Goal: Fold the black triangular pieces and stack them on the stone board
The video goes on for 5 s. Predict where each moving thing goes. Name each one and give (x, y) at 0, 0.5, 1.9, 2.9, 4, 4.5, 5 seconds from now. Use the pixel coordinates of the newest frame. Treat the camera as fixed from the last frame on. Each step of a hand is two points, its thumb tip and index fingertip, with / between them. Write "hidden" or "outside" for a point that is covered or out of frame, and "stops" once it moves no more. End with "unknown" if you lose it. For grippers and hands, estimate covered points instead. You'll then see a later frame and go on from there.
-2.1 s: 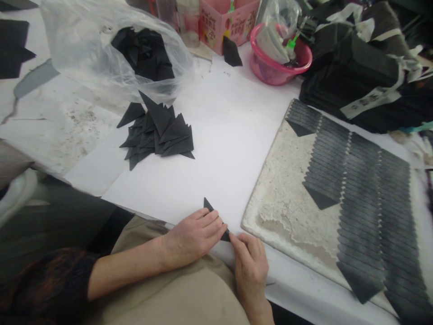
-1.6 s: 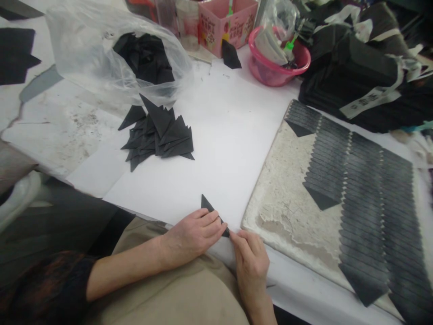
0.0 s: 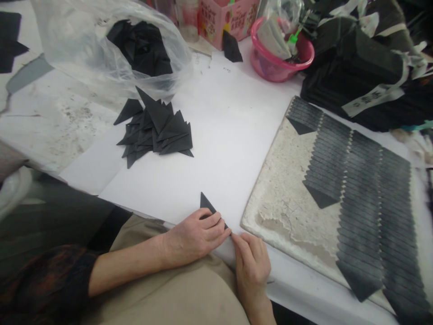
black triangular piece: (210, 209) (209, 209) (223, 236) (220, 244) (220, 223) (178, 119) (178, 119)
black triangular piece: (321, 197) (321, 197) (321, 197) (321, 197) (321, 197) (315, 196) (311, 194)
left hand: (219, 236)/(231, 231) (218, 239)/(231, 233) (233, 237)/(229, 245) (230, 237)/(223, 244) (213, 214)/(206, 219) (181, 175)/(179, 171) unknown
right hand: (237, 242)/(233, 236) (238, 245)/(233, 236) (238, 242)/(235, 240) (240, 237)/(235, 241) (256, 224)/(243, 233) (323, 203)/(320, 195) (322, 196)/(326, 193)

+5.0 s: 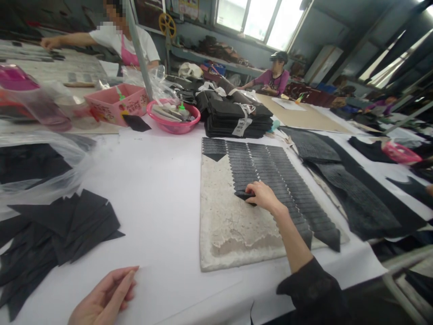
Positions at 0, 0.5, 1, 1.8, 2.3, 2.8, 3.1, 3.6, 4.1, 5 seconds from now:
black triangular piece: (246, 197) (210, 257) (171, 298) (162, 304) (162, 304) (161, 305) (161, 305) (162, 305) (162, 305) (159, 302)
right hand: (247, 197)/(248, 194) (213, 250)/(214, 243) (180, 290)/(180, 284) (178, 289)/(168, 282) (180, 290)/(167, 285) (181, 290)/(167, 284) (180, 291)/(166, 282) (180, 291)/(165, 282) (178, 289)/(164, 282) (178, 287)/(169, 282)

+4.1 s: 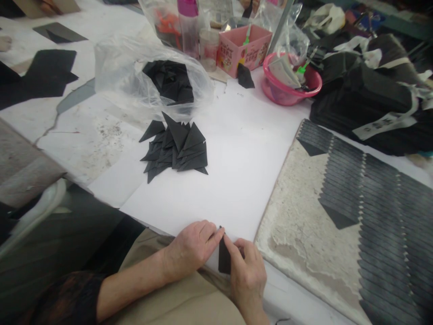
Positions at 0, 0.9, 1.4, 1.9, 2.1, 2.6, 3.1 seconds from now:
black triangular piece: (225, 253) (223, 249) (222, 250) (223, 251) (223, 251) (225, 253) (221, 243)
left hand: (215, 236)/(224, 230) (212, 238)/(222, 230) (213, 239)/(223, 231) (212, 242)/(225, 233) (213, 243)/(224, 234) (216, 248)/(228, 239) (213, 239)/(226, 232)
right hand: (234, 249)/(225, 234) (235, 248)/(229, 238) (234, 249)/(228, 239) (237, 254)/(230, 244) (237, 256)/(230, 244) (241, 261)/(235, 252) (235, 252)/(229, 243)

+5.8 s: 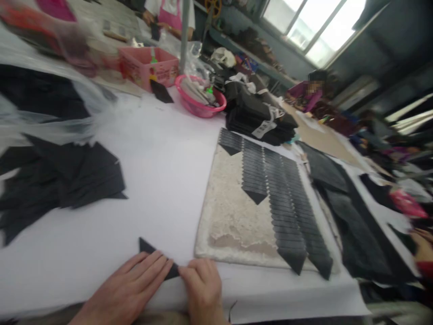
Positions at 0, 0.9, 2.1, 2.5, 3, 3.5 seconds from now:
black triangular piece: (159, 259) (153, 255) stops
left hand: (153, 283)/(174, 265) (160, 277)/(173, 264) (164, 285)/(177, 270) (165, 286)/(178, 270) (165, 288)/(178, 271) (157, 289)/(170, 276)
right hand: (183, 272)/(177, 273) (185, 277)/(179, 274) (187, 279)/(180, 273) (190, 279)/(185, 274) (190, 281)/(182, 273) (180, 276)/(185, 270)

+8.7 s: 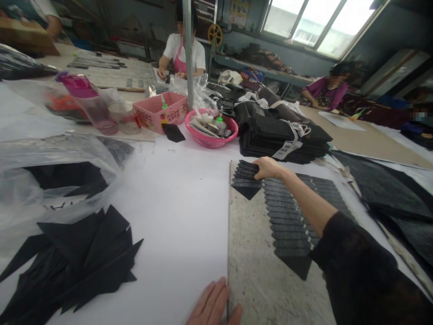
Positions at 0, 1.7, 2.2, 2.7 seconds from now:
bunch of overlapping black pieces: (246, 172) (255, 302) stops
bunch of overlapping black pieces: (248, 189) (247, 183) (247, 182) (255, 184)
right hand: (254, 177)/(254, 172) (250, 182)/(251, 175) (249, 180)/(250, 176) (260, 199)/(256, 193)

